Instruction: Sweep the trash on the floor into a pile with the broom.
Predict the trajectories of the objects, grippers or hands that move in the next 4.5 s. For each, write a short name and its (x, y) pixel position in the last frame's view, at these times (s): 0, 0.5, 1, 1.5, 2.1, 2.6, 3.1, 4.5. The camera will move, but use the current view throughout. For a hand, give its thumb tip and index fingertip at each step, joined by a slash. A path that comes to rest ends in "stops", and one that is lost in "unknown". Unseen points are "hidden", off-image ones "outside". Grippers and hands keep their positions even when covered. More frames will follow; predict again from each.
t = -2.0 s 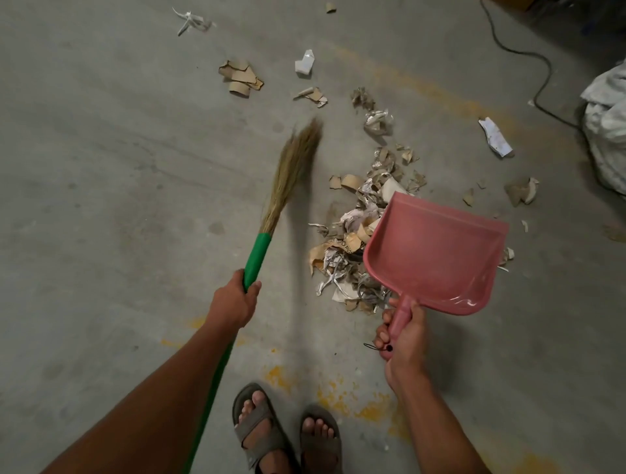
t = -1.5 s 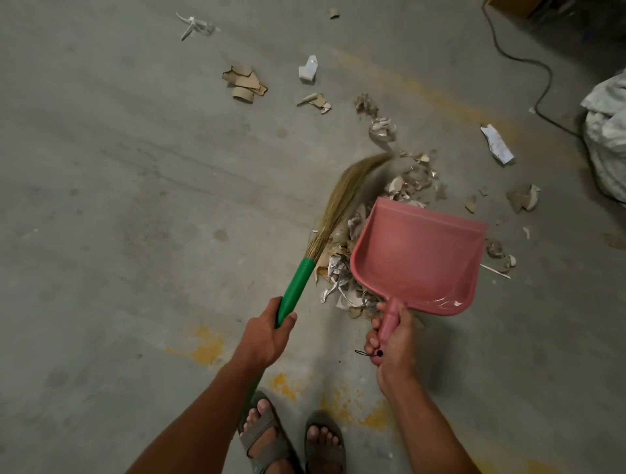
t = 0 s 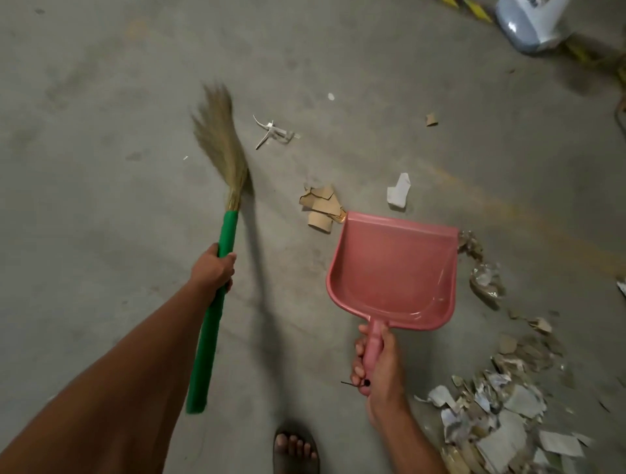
grass broom with green handle: (227, 235) (300, 266) (364, 379) (371, 402) (244, 358) (346, 439) (327, 401) (204, 210)
pink plastic dustpan: (394, 273) (434, 314) (489, 425) outside outside outside outside (304, 267)
pile of paper and cardboard scraps: (499, 415) (499, 415) (515, 469) (504, 442) stops
left hand: (232, 254)/(225, 251) (277, 303)/(272, 275) (328, 390)/(345, 358) (325, 436)/(315, 416) (245, 390)/(231, 396) outside/(309, 454) (298, 449)/(290, 403) (190, 245)/(184, 220)
right hand: (380, 323)/(358, 330) (409, 362)/(385, 364) (445, 470)/(413, 459) outside outside outside outside (279, 317)/(255, 327)

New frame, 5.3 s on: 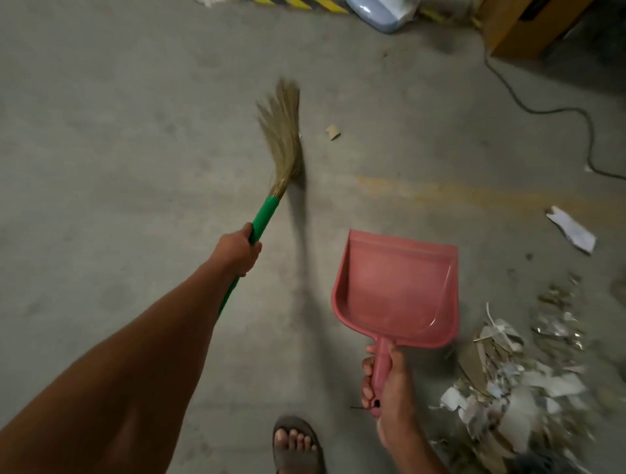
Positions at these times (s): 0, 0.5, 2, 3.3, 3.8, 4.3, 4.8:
grass broom with green handle: (268, 208) (363, 278) (523, 470) (555, 457) (552, 428) (545, 409) (584, 333)
pink plastic dustpan: (398, 290) (454, 351) outside outside outside outside outside
pile of paper and cardboard scraps: (518, 396) (518, 396) (503, 415) (484, 385) stops
left hand: (259, 240)/(251, 224) (331, 300)/(337, 272) outside/(470, 463) outside/(544, 443) (567, 450)/(541, 415) (570, 398)/(543, 419) (607, 331)/(574, 335)
right hand: (390, 345)/(366, 351) (436, 406)/(408, 408) outside outside outside outside outside

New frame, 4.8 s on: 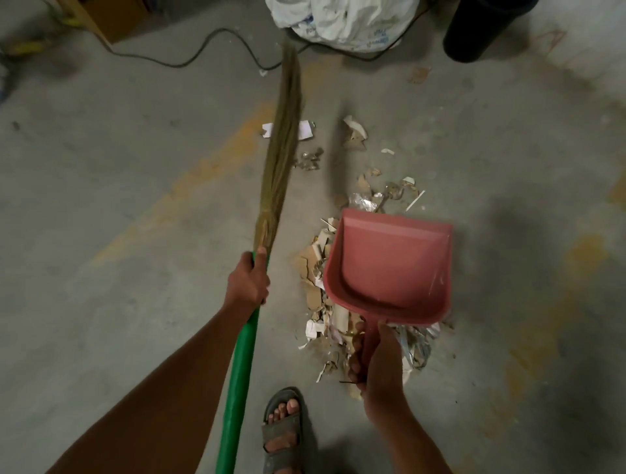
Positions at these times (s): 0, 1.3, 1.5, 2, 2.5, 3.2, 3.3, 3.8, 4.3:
grass broom with green handle: (259, 259) (316, 200) (357, 185) (362, 250) (319, 279) (350, 367) (352, 396) (394, 432) (439, 367)
pink plastic dustpan: (390, 268) (423, 268) (453, 268) (500, 268) (487, 266) (498, 285) (509, 296) (549, 305) (567, 258)
pile of paper and cardboard scraps: (333, 293) (333, 293) (333, 293) (361, 288) (352, 298) (352, 298) (352, 298) (360, 292) (373, 280)
long white paper scrap: (291, 130) (291, 130) (291, 130) (414, 198) stops
left hand: (262, 247)/(263, 261) (327, 192)/(319, 174) (354, 196)/(351, 182) (364, 268)/(359, 238) (322, 291)/(316, 276) (366, 376)/(338, 361) (368, 405)/(340, 392) (405, 440)/(388, 434) (454, 376)/(420, 364)
right hand: (375, 324)/(355, 332) (416, 313)/(389, 323) (448, 319)/(421, 326) (498, 312)/(478, 327) (492, 316)/(475, 332) (511, 338)/(491, 356) (527, 348)/(507, 371) (574, 356)/(557, 378) (597, 299)/(586, 323)

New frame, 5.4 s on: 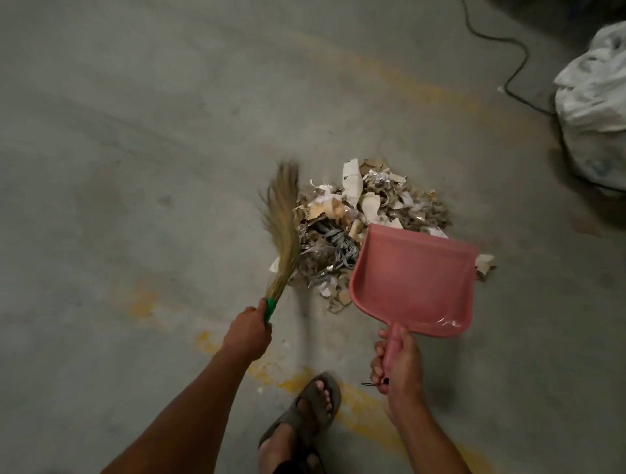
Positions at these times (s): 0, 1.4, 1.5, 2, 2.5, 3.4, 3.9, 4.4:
grass broom with green handle: (270, 307) (287, 387) (303, 387) (367, 372) (497, 364) outside outside outside
pink plastic dustpan: (416, 281) (453, 324) (469, 328) (569, 331) outside outside outside outside
pile of paper and cardboard scraps: (347, 225) (358, 228) (361, 229) (374, 234) stops
left hand: (268, 321)/(262, 296) (286, 403)/(274, 377) (304, 404)/(289, 374) (378, 385)/(348, 354) (510, 381)/(479, 348) outside outside outside
right hand: (397, 324)/(378, 335) (444, 382)/(424, 392) (463, 386)/(439, 394) (571, 399)/(532, 398) outside outside outside outside

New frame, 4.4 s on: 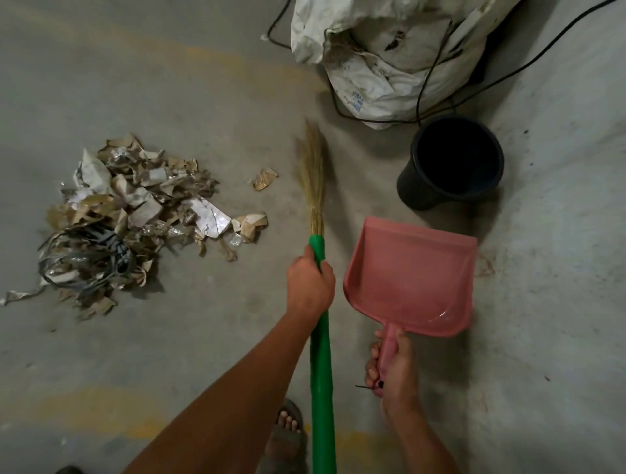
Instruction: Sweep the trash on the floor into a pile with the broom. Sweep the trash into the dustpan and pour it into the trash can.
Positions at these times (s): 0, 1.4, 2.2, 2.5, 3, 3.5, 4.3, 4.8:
grass broom with green handle: (318, 274) (198, 319) (185, 363) (204, 298) (162, 294) (65, 282) outside outside
pink plastic dustpan: (412, 278) (307, 271) (259, 286) (262, 261) (238, 259) (185, 303) (88, 328) (119, 311)
pile of paper and cardboard scraps: (119, 220) (102, 229) (54, 241) (54, 241) (96, 224) (141, 215) stops
long white paper scrap: (209, 217) (182, 238) hidden hidden hidden hidden hidden hidden
left hand: (321, 259)/(315, 256) (199, 321)/(196, 315) (189, 391)/(184, 364) (202, 289)/(200, 274) (165, 293)/(162, 286) (64, 274)/(64, 271) outside outside
right hand: (396, 328)/(373, 336) (302, 328)/(286, 339) (255, 343)/(245, 358) (259, 318)/(247, 335) (244, 306)/(235, 325) (202, 330)/(201, 347) (105, 357)/(92, 366) (135, 333)/(128, 348)

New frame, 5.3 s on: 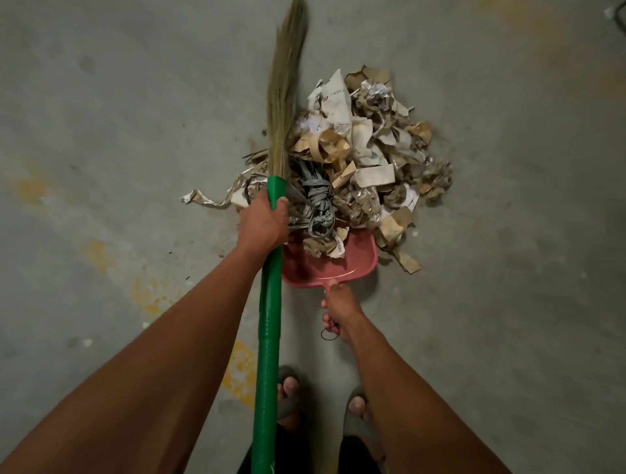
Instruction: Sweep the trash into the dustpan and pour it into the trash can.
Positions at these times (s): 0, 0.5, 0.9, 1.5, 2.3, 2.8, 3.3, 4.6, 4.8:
grass broom with green handle: (275, 210) (298, 252) (279, 233) (257, 223) (292, 191) (423, 234) outside outside outside
pink plastic dustpan: (330, 262) (335, 258) (339, 270) (365, 285) (429, 296) (552, 306) outside outside outside
bundle of grey straps: (316, 203) (330, 234) (333, 236) (361, 233) (419, 224) (547, 233) outside outside outside
left hand: (282, 195)/(275, 198) (304, 260)/(300, 263) (287, 227)/(289, 232) (262, 229)/(266, 232) (296, 196)/(296, 190) (436, 239)/(422, 231) outside outside outside
right hand: (336, 282)/(327, 296) (337, 278)/(327, 290) (348, 298)/(336, 302) (394, 325)/(377, 340) (465, 357)/(436, 369) (588, 383)/(551, 384) outside outside outside

